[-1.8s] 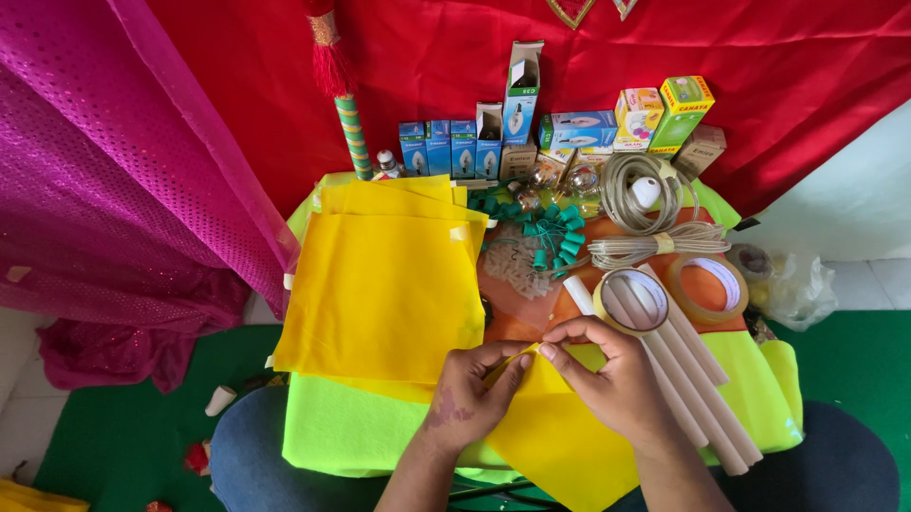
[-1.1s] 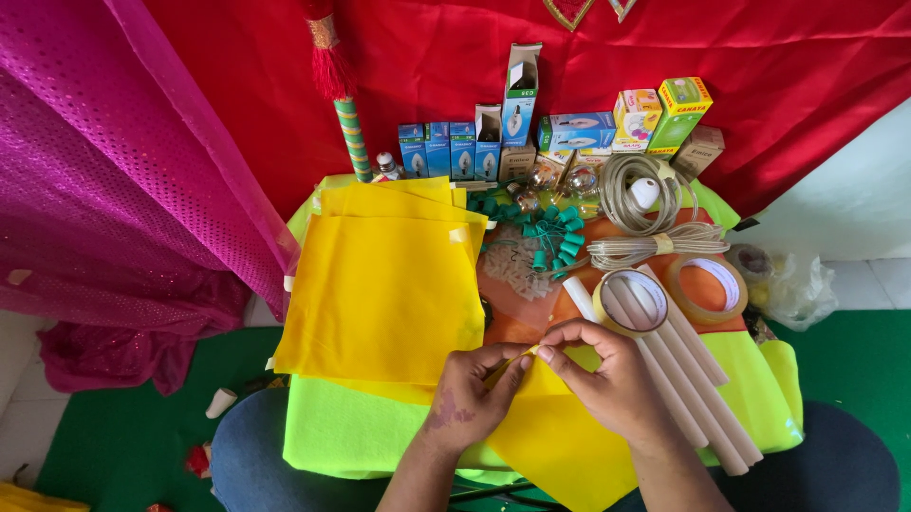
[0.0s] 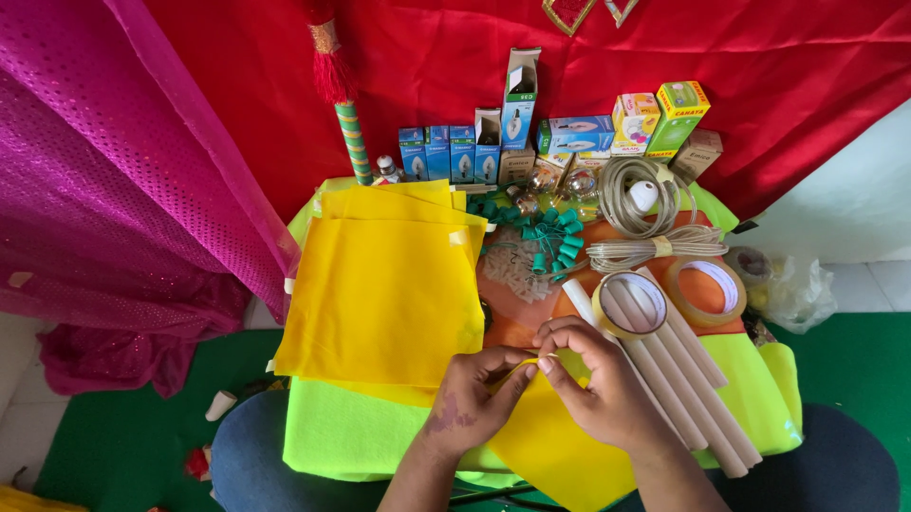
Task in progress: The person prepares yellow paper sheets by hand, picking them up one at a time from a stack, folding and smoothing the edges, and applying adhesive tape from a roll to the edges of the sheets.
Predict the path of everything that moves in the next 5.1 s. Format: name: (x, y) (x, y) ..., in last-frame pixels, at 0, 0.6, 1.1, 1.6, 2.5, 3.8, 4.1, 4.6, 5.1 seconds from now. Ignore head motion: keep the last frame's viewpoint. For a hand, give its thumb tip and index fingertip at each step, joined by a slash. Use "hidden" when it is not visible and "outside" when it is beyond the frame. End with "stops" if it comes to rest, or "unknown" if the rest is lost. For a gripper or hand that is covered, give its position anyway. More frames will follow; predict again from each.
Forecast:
yellow paper sheet: (562, 437) (548, 429) (498, 397) (520, 397) (513, 392) (545, 390) stops
cream masking tape roll: (629, 304) (629, 304) (629, 304) (629, 304) (625, 302) (518, 325) (514, 325) (536, 310) (556, 355)
left hand: (534, 367)/(544, 361) (515, 361)/(522, 360) (426, 344)/(413, 309) (440, 361)/(406, 311) (386, 478)/(450, 433) (539, 372)/(545, 346) (536, 366)/(546, 339) (551, 354)/(550, 333) (545, 377)/(549, 350)
right hand: (541, 356)/(543, 357) (534, 375)/(537, 334) (614, 345)/(614, 318) (561, 378)/(561, 335) (616, 339)/(614, 314) (564, 354)/(559, 337) (555, 342)/(552, 337) (560, 348)/(559, 330) (583, 344)/(558, 333)

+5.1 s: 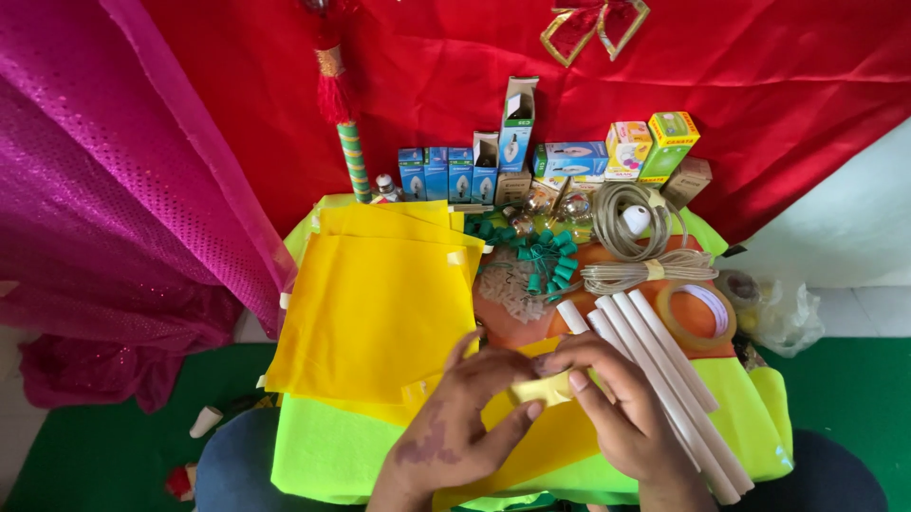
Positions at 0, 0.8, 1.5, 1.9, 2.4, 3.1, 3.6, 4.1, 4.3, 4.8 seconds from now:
cream masking tape roll: (548, 384) (516, 350) (510, 343) (519, 351) (511, 345) (511, 345) (513, 352) (526, 361) (514, 354) (533, 357)
left hand: (536, 406)/(541, 378) (539, 385)/(532, 374) (539, 380)/(534, 366) (539, 386)/(538, 378) (534, 380)/(533, 369) (532, 378)/(533, 372) (528, 377)/(536, 374) (537, 387)/(543, 396) (519, 382)/(525, 387) (537, 394)/(552, 365)
right hand: (575, 372)/(550, 360) (562, 369)/(560, 368) (551, 369)/(552, 353) (560, 376)/(564, 376) (554, 378)/(554, 353) (569, 373)/(560, 356) (544, 378)/(546, 376) (555, 404)/(555, 403) (588, 419)/(583, 413) (586, 369)/(600, 353)

